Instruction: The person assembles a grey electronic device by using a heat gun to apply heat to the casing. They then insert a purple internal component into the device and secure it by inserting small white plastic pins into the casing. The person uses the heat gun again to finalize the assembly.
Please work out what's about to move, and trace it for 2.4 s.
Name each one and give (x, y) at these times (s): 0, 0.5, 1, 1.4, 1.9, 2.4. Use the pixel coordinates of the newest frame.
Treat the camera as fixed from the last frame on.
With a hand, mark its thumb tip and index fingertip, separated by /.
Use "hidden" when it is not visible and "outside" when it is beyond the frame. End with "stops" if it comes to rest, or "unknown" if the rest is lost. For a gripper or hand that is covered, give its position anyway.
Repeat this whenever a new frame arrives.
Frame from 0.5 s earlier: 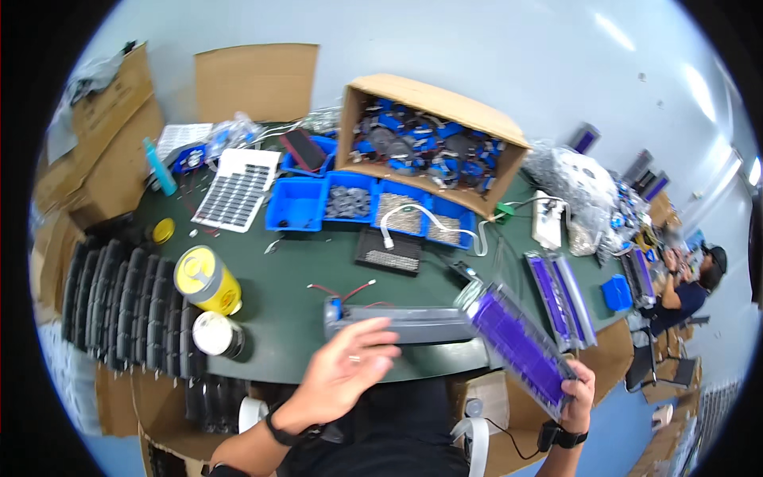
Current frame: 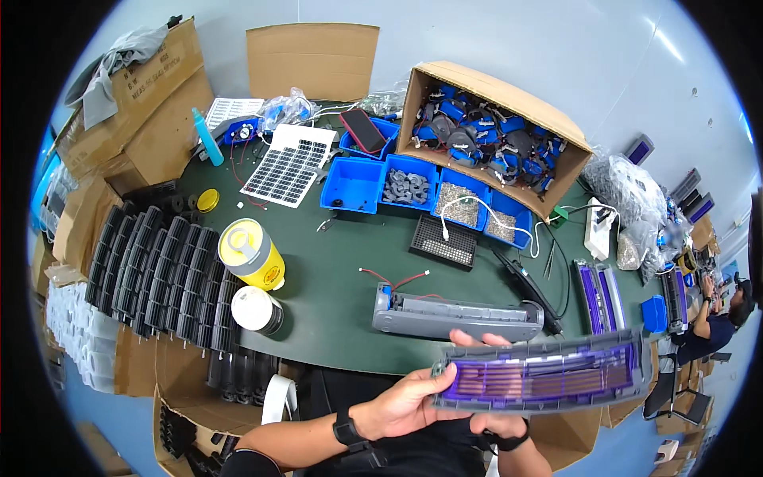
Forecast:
grey cover with purple grille: (542, 376) (550, 265) (551, 283) (533, 311) (535, 317) (532, 322)
grey device casing with black fan, blue battery and red wires: (458, 318) (459, 318) (444, 314) (421, 313) stops
left hand: (442, 362)/(470, 370) (436, 301)/(435, 281) (353, 306)/(359, 301) (400, 321)/(398, 322) (405, 336)/(409, 340) (402, 343)/(396, 340)
right hand: (482, 434)/(486, 331) (507, 280)/(509, 244) (469, 319)/(492, 273) (460, 345)/(487, 271) (464, 358)/(489, 280) (463, 364)/(491, 280)

